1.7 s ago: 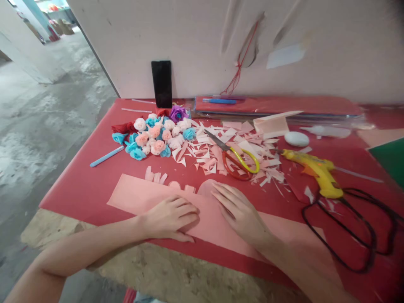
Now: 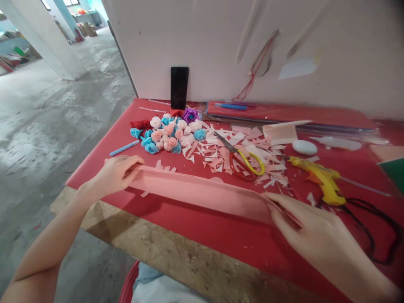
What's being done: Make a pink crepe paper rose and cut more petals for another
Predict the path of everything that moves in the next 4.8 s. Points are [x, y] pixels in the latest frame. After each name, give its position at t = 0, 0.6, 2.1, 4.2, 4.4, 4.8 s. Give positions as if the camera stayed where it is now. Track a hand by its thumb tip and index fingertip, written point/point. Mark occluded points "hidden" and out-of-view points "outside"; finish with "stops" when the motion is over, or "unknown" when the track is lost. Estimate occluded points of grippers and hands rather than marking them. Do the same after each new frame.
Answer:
long pink crepe paper strip: [199, 193] [201, 205] [204, 193] stops
scissors with red and yellow handles: [237, 153] [237, 153] [237, 153] hidden [359, 219] [317, 238]
left hand: [138, 166]/[140, 167] [144, 172]/[145, 174] [184, 204]/[198, 183] [225, 194]/[232, 189] stops
right hand: [276, 204]/[261, 197] [248, 202]/[240, 202] [240, 177]/[231, 172] unknown

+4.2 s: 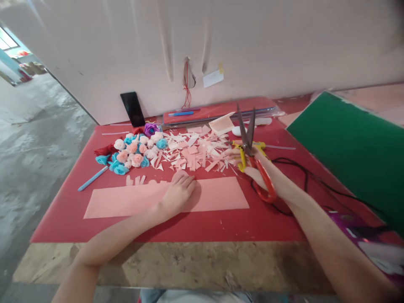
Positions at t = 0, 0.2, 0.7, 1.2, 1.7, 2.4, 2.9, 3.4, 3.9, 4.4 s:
long pink crepe paper strip: [161, 196] [161, 196] [161, 196] [161, 196] [170, 196] [186, 196] [189, 197] [191, 197] [180, 194] [180, 192]
scissors with red and yellow handles: hidden [271, 175] [263, 199] [271, 201] [291, 205] [281, 204] [284, 206] [270, 206] stops

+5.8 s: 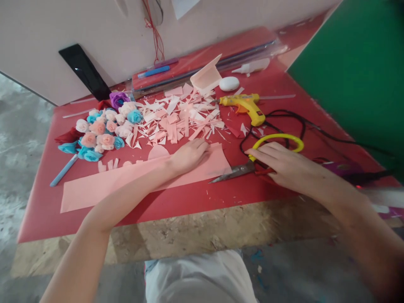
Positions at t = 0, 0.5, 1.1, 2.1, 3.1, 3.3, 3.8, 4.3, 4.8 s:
scissors with red and yellow handles: [256, 167] [258, 168] [244, 171] [237, 175] [226, 174] [224, 174] [221, 173] [222, 175] [222, 178]
right hand: [270, 164]/[245, 154] [269, 165]/[251, 154] [255, 168]/[238, 157] [241, 170]/[230, 162] [237, 174]/[221, 163] [235, 173]/[218, 161] [228, 170]/[213, 161] [227, 171]/[220, 170] [229, 174]/[222, 173]

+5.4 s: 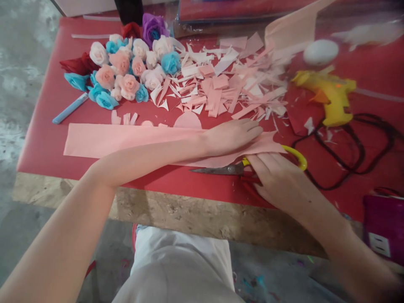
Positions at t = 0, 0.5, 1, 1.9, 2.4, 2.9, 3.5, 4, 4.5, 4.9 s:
scissors with red and yellow handles: [245, 168] [245, 172] [232, 169] [229, 171] [229, 170] [226, 170] [218, 168] [221, 169] [209, 166] [205, 167]
left hand: [255, 137]/[252, 139] [254, 137]/[251, 138] [254, 138]/[254, 140] [250, 137]/[249, 131] [178, 139]/[187, 136] [175, 141]/[181, 139] stops
right hand: [256, 170]/[244, 156] [259, 174]/[245, 164] [240, 170]/[231, 154] [241, 169]/[233, 165] [245, 171]/[232, 165] [236, 168]/[230, 162] [225, 165]/[220, 158] [228, 168]/[224, 159] [218, 166]/[213, 160] [212, 166]/[207, 160]

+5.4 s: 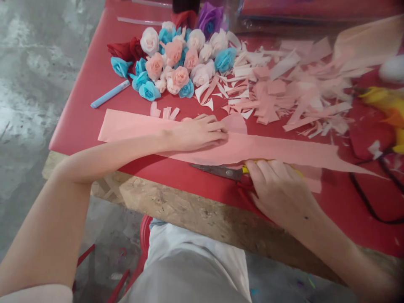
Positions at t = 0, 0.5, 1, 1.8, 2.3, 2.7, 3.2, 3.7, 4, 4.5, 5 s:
long pink crepe paper strip: [215, 149] [214, 149] [214, 149] [215, 149] [213, 147] [217, 145] [230, 148] stops
scissors with red and yellow handles: [244, 175] [233, 175] [231, 177] [219, 172] [219, 173] [221, 174] [237, 177] [227, 172] [222, 170] [226, 175] [213, 171]
left hand: [220, 142]/[225, 140] [220, 142]/[224, 140] [220, 141]/[224, 140] [219, 142]/[224, 139] [217, 141]/[230, 138] [194, 140]/[203, 135] [180, 142]/[187, 136] stops
right hand: [255, 176]/[248, 166] [244, 173]/[237, 170] [245, 179]/[237, 173] [231, 171]/[224, 165] [232, 173]/[224, 163] [236, 174]/[227, 163] [252, 177]/[242, 166] [240, 176]/[233, 165] [236, 174]/[227, 163] [238, 175]/[231, 165] [229, 173]/[221, 163]

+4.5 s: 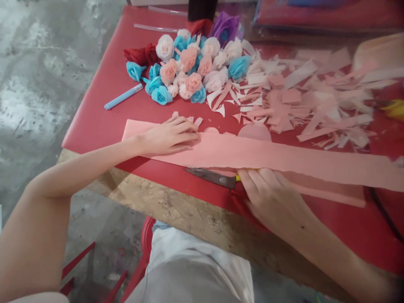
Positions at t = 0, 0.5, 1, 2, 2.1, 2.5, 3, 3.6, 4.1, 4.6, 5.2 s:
scissors with red and yellow handles: [235, 183] [222, 177] [224, 181] [211, 177] [212, 178] [211, 179] [196, 172] [197, 175] [197, 175] [195, 173] [187, 172]
left hand: [191, 147]/[198, 139] [191, 147]/[198, 140] [191, 147]/[198, 140] [191, 147]/[198, 140] [191, 147]/[197, 141] [192, 147]/[198, 140] [191, 147]/[198, 141] [190, 147]/[201, 137] [161, 149]/[169, 132] stops
right hand: [249, 184]/[241, 172] [239, 180]/[231, 170] [236, 181]/[228, 171] [226, 175]/[217, 167] [227, 177]/[217, 169] [226, 185]/[221, 177] [207, 176]/[203, 162] [209, 174]/[203, 164] [210, 174]/[202, 164] [209, 178]/[205, 169] [203, 172]/[195, 167]

